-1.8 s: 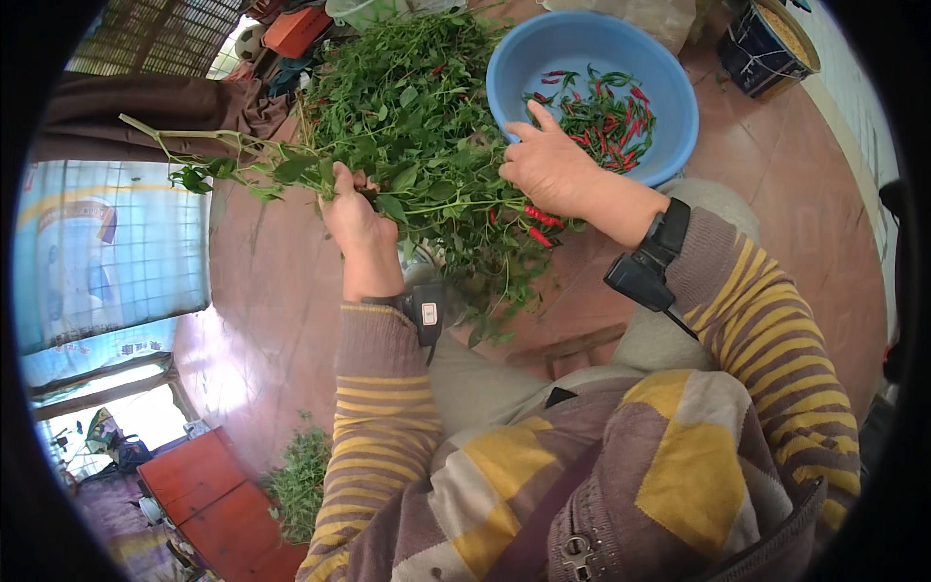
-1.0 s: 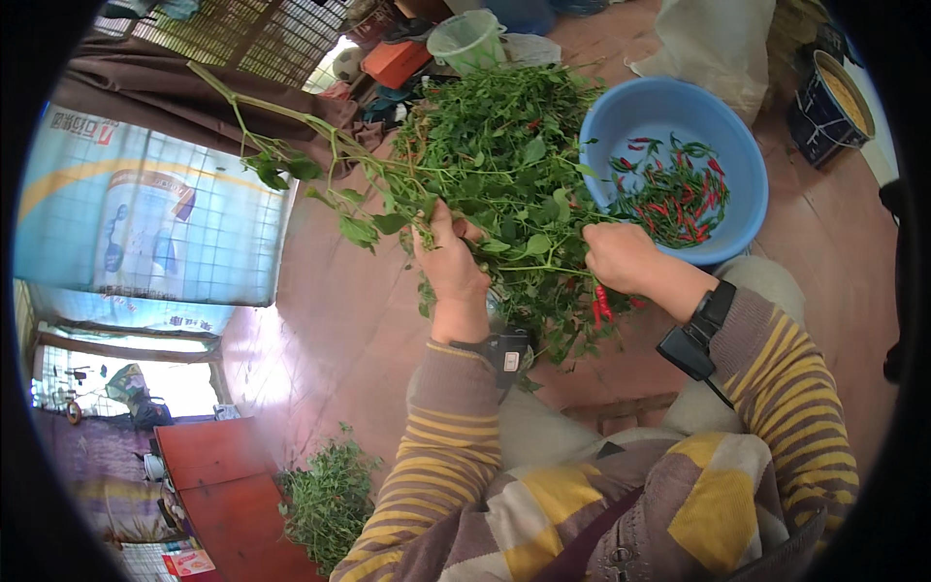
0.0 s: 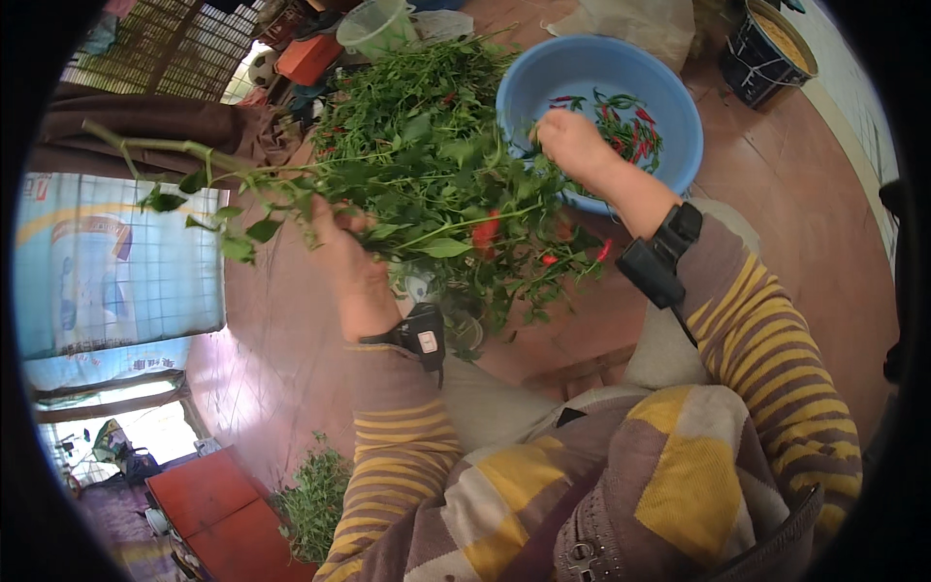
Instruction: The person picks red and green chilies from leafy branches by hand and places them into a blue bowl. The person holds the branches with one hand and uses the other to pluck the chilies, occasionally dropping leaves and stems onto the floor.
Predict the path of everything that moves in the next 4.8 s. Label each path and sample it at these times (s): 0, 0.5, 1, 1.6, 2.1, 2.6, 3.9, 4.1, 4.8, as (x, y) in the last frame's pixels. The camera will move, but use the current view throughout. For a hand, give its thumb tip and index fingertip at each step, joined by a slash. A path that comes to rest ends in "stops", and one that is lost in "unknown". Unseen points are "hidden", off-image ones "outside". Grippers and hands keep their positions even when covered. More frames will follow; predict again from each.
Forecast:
leafy chili branches: (400, 207) (411, 201) (408, 176) (402, 192) (400, 208) (394, 213) (391, 215) (384, 226) (375, 217)
red chili: hidden hidden hidden hidden (502, 207) (497, 204) (588, 82) hidden hidden
left hand: (314, 196)/(330, 201) (360, 181)/(355, 183) (439, 167)/(432, 161) (375, 172)/(372, 173) (304, 190)/(321, 199) (298, 201)/(314, 202) (302, 209)/(319, 210) (279, 222)/(299, 212) (280, 236)/(301, 212)
right hand: (535, 128)/(536, 135) (519, 127)/(516, 142) (466, 208)/(476, 206) (465, 245)/(466, 238) (547, 139)/(548, 137) (524, 178)/(533, 175) (587, 71)/(576, 74) (588, 91)/(585, 88) (521, 135)/(523, 141)

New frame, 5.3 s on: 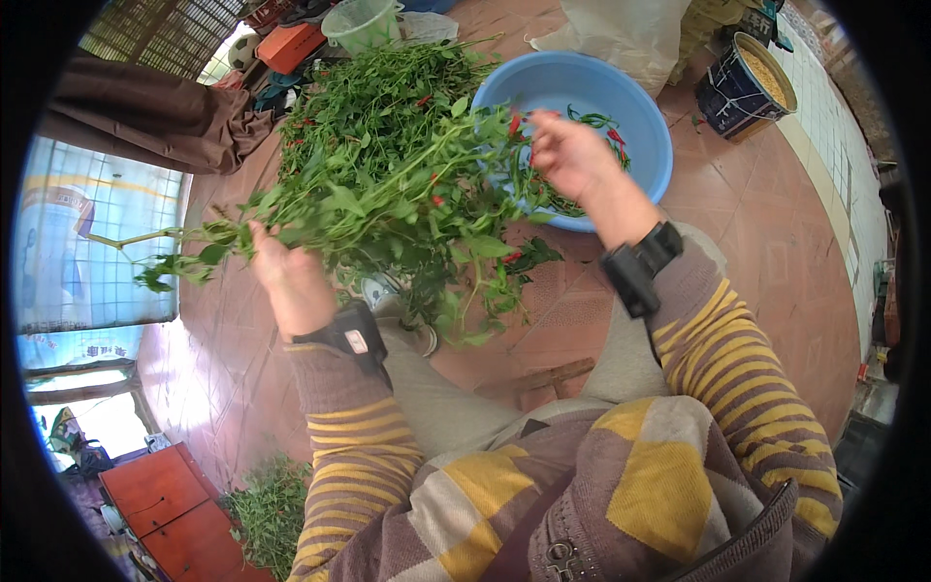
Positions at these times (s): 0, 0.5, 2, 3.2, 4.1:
leafy chili branches: (349, 211) (333, 223) (335, 216) (311, 222) (312, 221)
left hand: (244, 222)/(268, 202) (232, 236)/(252, 211) (235, 238)/(255, 213) (233, 240)/(254, 209) (245, 241)/(249, 223)
right hand: (538, 112)/(540, 117) (548, 134)/(549, 141) (547, 133)/(544, 140) (415, 208)/(429, 200) (544, 190)/(550, 174)

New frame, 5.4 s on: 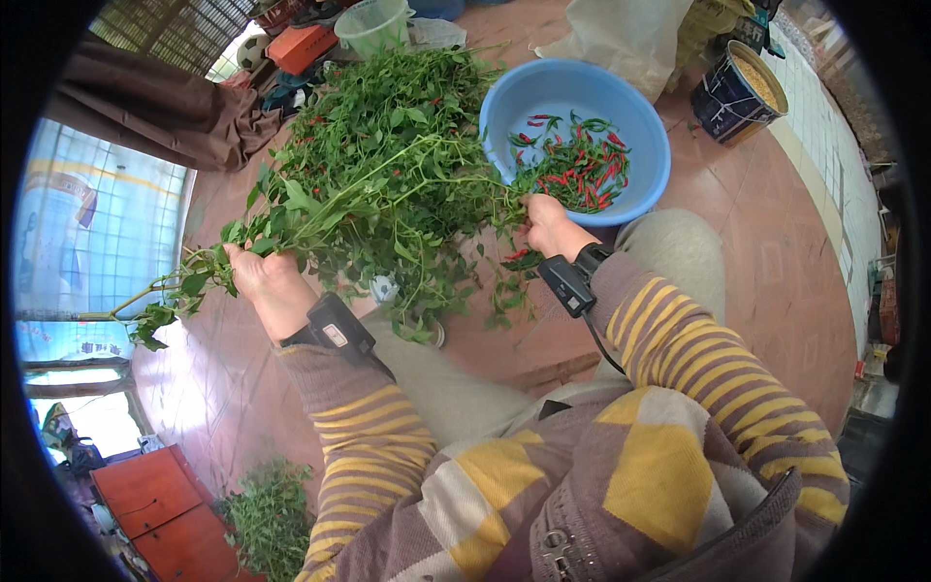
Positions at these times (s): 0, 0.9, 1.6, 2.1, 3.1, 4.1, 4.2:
leafy chili branches: (327, 215) (325, 210) (328, 212) (318, 215) (313, 218) (322, 249) (326, 248)
left hand: (221, 243)/(242, 216) (217, 245)/(237, 219) (214, 243)/(236, 214) (212, 251)/(232, 225) (209, 246)/(228, 219) (184, 238)/(207, 233) (183, 243)/(207, 243)
right hand: (518, 191)/(514, 196) (513, 178)/(499, 203) (499, 162)/(494, 169) (564, 167)/(558, 176) (545, 170)/(539, 173) (539, 138)/(539, 135) (522, 140)/(521, 126)

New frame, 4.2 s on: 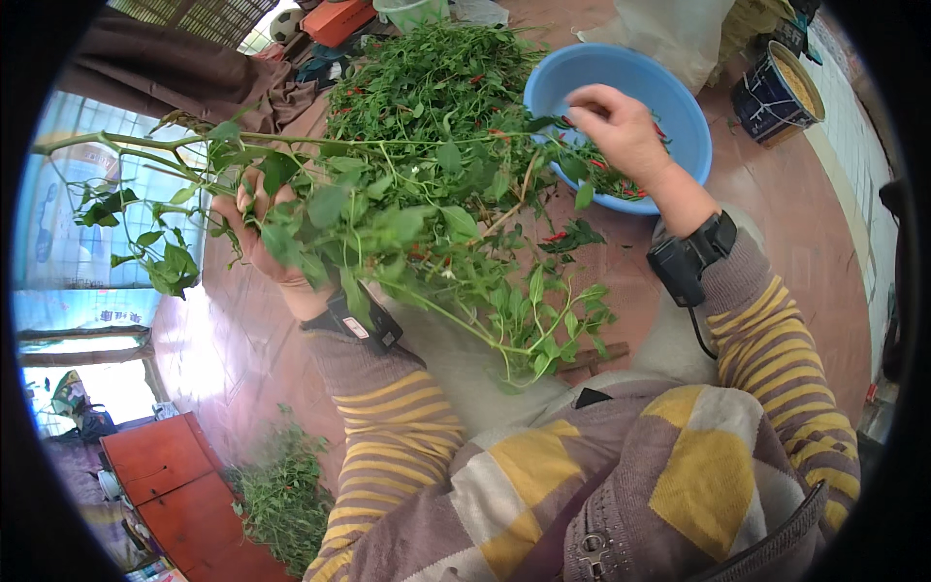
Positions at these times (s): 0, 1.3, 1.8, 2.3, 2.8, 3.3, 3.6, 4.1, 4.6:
leafy chili branches: (371, 211) (407, 141) (369, 179) (371, 182) (376, 188) (377, 195) (368, 188) (379, 182) (392, 175)
left hand: (217, 200)/(244, 200) (281, 172)/(316, 129) (333, 174)/(316, 148) (322, 172)/(288, 152) (293, 183)/(280, 163) (287, 199)/(274, 195) (293, 203)/(286, 199) (303, 211)/(294, 213) (278, 199)/(268, 198)
right hand: (576, 117)/(574, 104) (388, 179)/(395, 174) (386, 202)/(389, 186) (443, 225)/(427, 176) (442, 284)/(422, 246) (498, 213)/(478, 194) (569, 171)/(559, 161) (551, 250)/(540, 224) (553, 264)/(542, 286)

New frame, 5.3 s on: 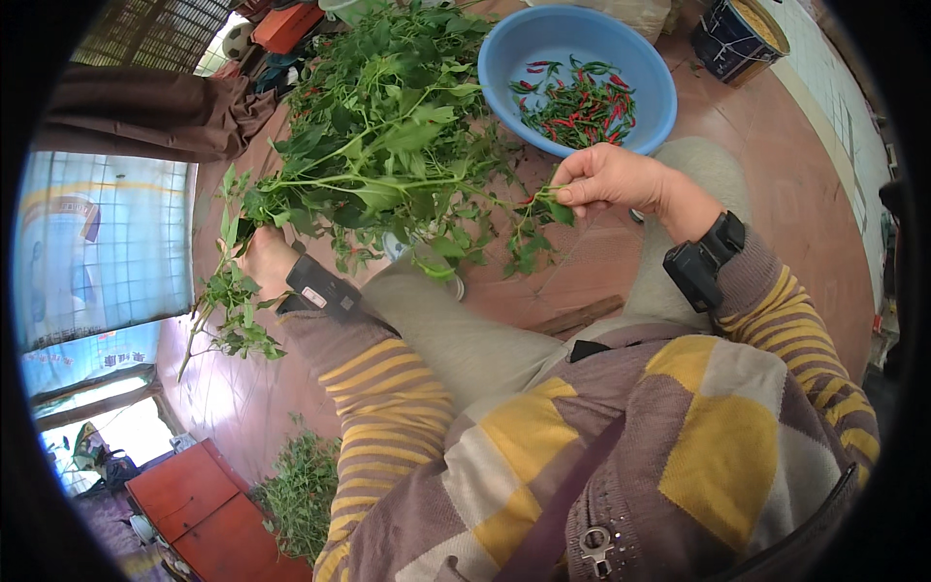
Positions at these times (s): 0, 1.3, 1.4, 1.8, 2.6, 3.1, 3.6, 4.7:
leafy chili branches: (335, 172) (354, 180) (352, 179) (369, 175) (373, 177) (416, 162) (430, 158) (395, 303)
left hand: (249, 218)/(240, 222) (248, 238)/(237, 225) (249, 241)/(239, 217) (224, 211)/(238, 192) (238, 159)/(252, 132) (407, 76)/(406, 80) (405, 96)/(406, 96) (164, 433)/(176, 422)
right hand: (559, 196)/(560, 199) (565, 130)/(558, 128) (567, 143)/(560, 138) (572, 147)/(554, 145) (550, 50)/(546, 54) (430, 76)/(426, 75) (425, 97)/(413, 90) (605, 68)/(607, 69)

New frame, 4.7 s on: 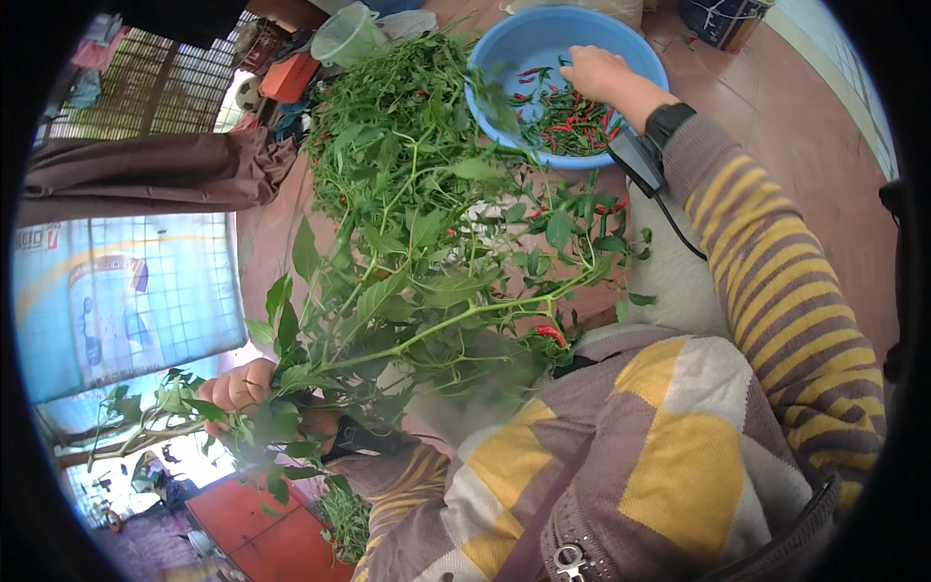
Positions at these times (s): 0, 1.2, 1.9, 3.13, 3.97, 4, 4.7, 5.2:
leafy chili branches: (400, 313) (383, 363) (376, 374) (380, 366) (406, 338) (406, 338) (413, 341) (417, 330)
left hand: (219, 426)/(229, 416) (229, 484)/(252, 476) (246, 482)/(261, 464) (233, 450)/(255, 446) (229, 454)/(246, 444) (230, 458)/(246, 445) (242, 465)/(256, 448) (250, 460)/(264, 445)
right hand: (558, 69)/(564, 68) (448, 128)/(439, 120) (375, 275)/(364, 243) (389, 166)/(365, 153) (465, 153)/(447, 141) (468, 163)/(445, 147) (450, 232)/(443, 169) (426, 176)/(428, 135)

